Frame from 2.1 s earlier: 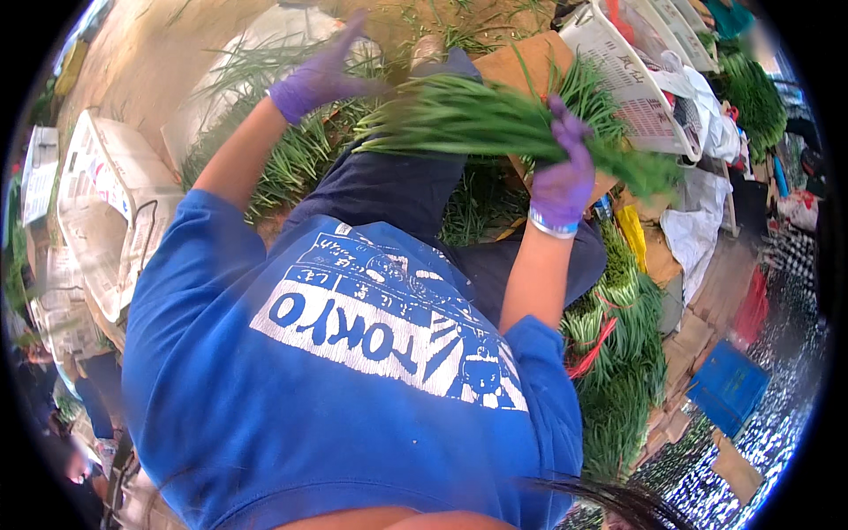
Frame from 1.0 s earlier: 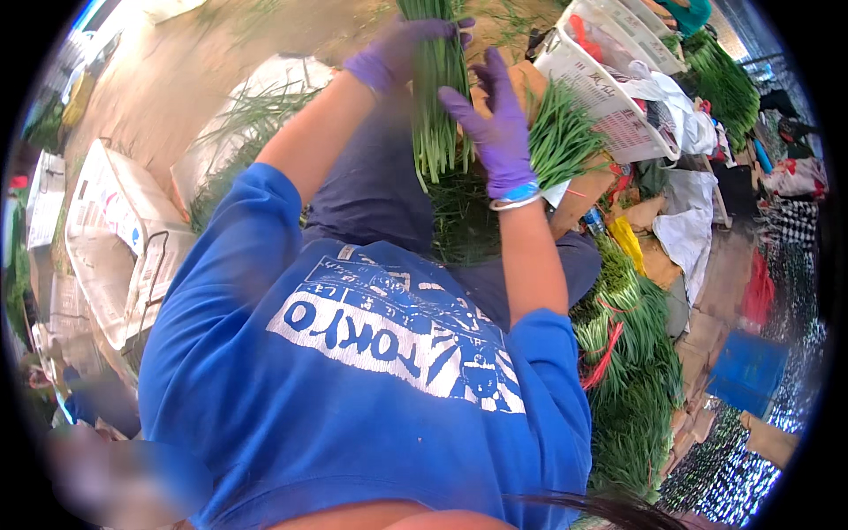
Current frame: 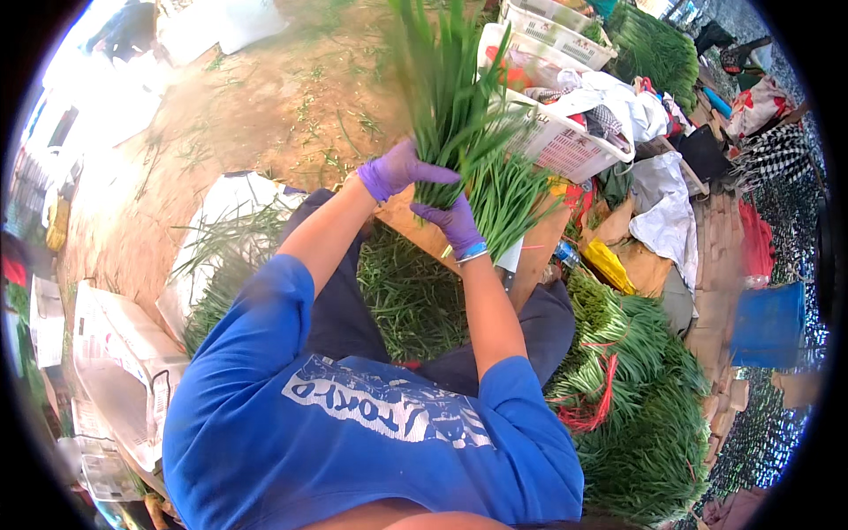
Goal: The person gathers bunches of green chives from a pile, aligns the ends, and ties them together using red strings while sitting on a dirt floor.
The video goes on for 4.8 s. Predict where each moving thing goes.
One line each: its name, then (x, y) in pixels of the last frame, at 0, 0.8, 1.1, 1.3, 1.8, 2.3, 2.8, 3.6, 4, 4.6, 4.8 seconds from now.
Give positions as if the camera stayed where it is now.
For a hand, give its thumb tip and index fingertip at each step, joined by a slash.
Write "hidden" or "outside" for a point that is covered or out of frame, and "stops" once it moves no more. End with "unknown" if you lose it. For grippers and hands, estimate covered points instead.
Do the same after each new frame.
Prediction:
small bunch of green chives: (444, 106) (470, 160) (452, 206) (455, 207) (461, 208) (468, 214) (415, 202) (434, 224) (316, 149) (482, 190) (476, 191)
left hand: (451, 187)/(461, 143) (429, 274)/(429, 220) (428, 311)/(448, 274) (428, 303)/(438, 279) (422, 298)/(428, 278) (434, 300)/(437, 279) (394, 292)/(433, 267) (393, 309)/(432, 291) (328, 173)/(340, 138) (488, 245)/(446, 204) (498, 258)/(475, 204)
right hand: (418, 208)/(428, 184) (436, 171)/(438, 158) (482, 209)/(495, 190) (577, 229)/(618, 225) (474, 222)/(507, 198) (503, 213)/(506, 215) (449, 322)/(447, 299) (529, 186)/(530, 186) (447, 342)/(445, 322) (456, 314)/(460, 296) (463, 312)/(467, 304)

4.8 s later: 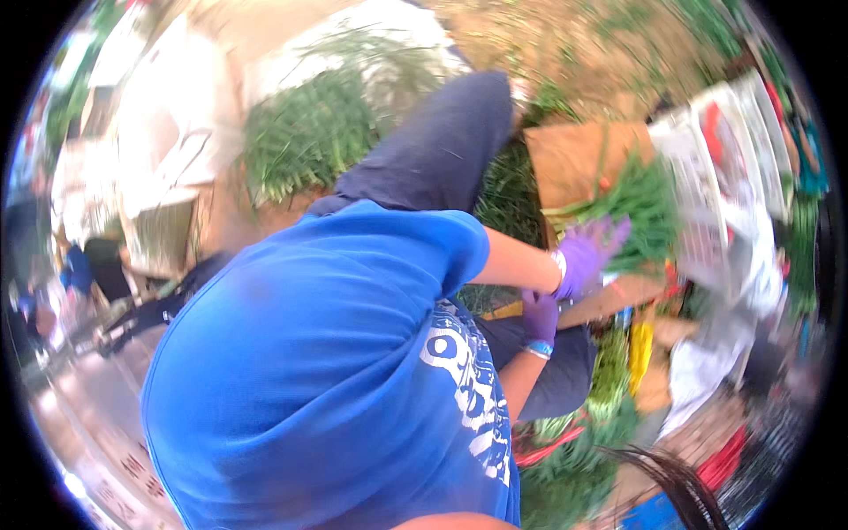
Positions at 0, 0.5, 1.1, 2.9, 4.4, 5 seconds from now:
thick bunch of green chives: hidden (351, 140) (360, 149) (369, 140) (518, 140) (660, 118)
left hand: (598, 278)/(625, 221) (340, 174)/(313, 181) (346, 166)/(349, 171) (346, 165)/(357, 168) (396, 265)/(440, 227) (648, 160)/(679, 132)
right hand: (526, 285)/(533, 281) (496, 319)/(502, 308) (501, 324)/(506, 314) (492, 295)/(500, 299) (509, 170)/(499, 129) (655, 132)/(672, 109)

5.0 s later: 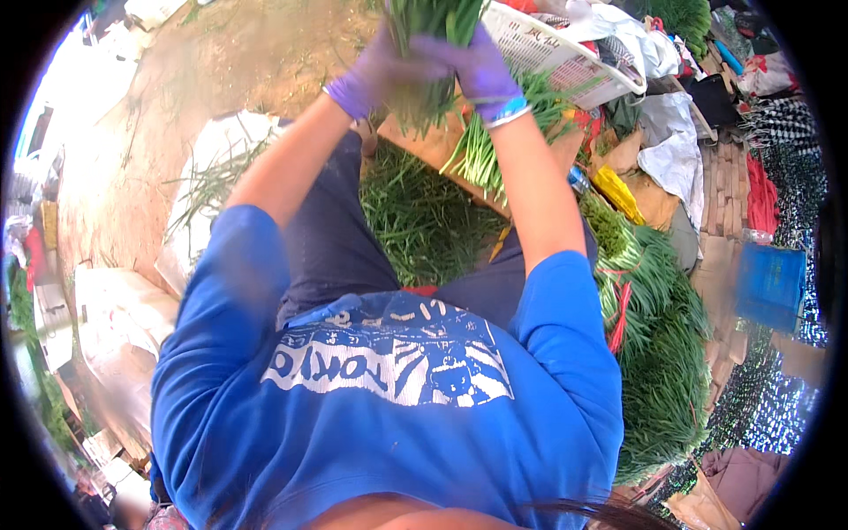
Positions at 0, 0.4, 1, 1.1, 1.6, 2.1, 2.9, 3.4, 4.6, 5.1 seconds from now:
thick bunch of green chives: (432, 33) (454, 39) (430, 155) (442, 162) (473, 124) (563, 172) (586, 150) (558, 172) (628, 315) (646, 320)
left hand: (450, 69)/(453, 27) (468, 75)/(451, 7) (421, 123)/(453, 109) (392, 152)/(435, 148) (417, 199)/(439, 192) (490, 253)/(495, 258) (584, 126)/(564, 21) (495, 190)/(506, 189) (223, 194)/(229, 175) (287, 106)/(294, 86)
right hand: (427, 48)/(429, 19) (427, 87)/(427, 57) outside outside/(433, 6) (529, 3)/(538, 14) (613, 71)/(619, 68) (639, 1)/(628, 6) (779, 217)/(780, 215) (600, 327)/(600, 315) (656, 178)/(645, 171)

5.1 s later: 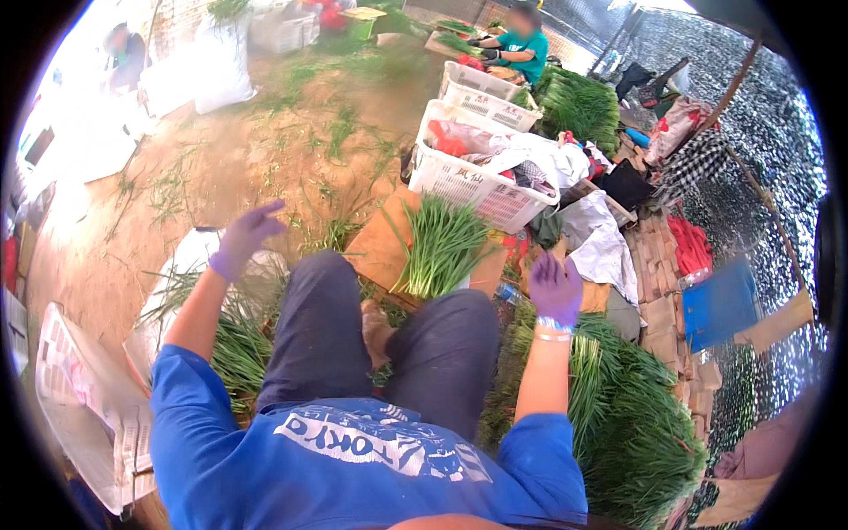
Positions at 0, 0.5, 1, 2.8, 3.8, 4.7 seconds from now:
large loose bundle of green chives: (238, 347) (238, 347) (238, 347) (228, 386) (214, 387) (359, 265)
left hand: (273, 222)/(279, 208) (306, 227)/(312, 209) (183, 235)/(193, 218) (210, 450)/(193, 458) (230, 397)/(223, 402) (365, 278)/(281, 284)
right hand: (570, 263)/(560, 261) (500, 224)/(491, 222) (525, 161)/(507, 154) (272, 341)/(275, 326) (235, 397)/(244, 396) (379, 322)/(377, 322)

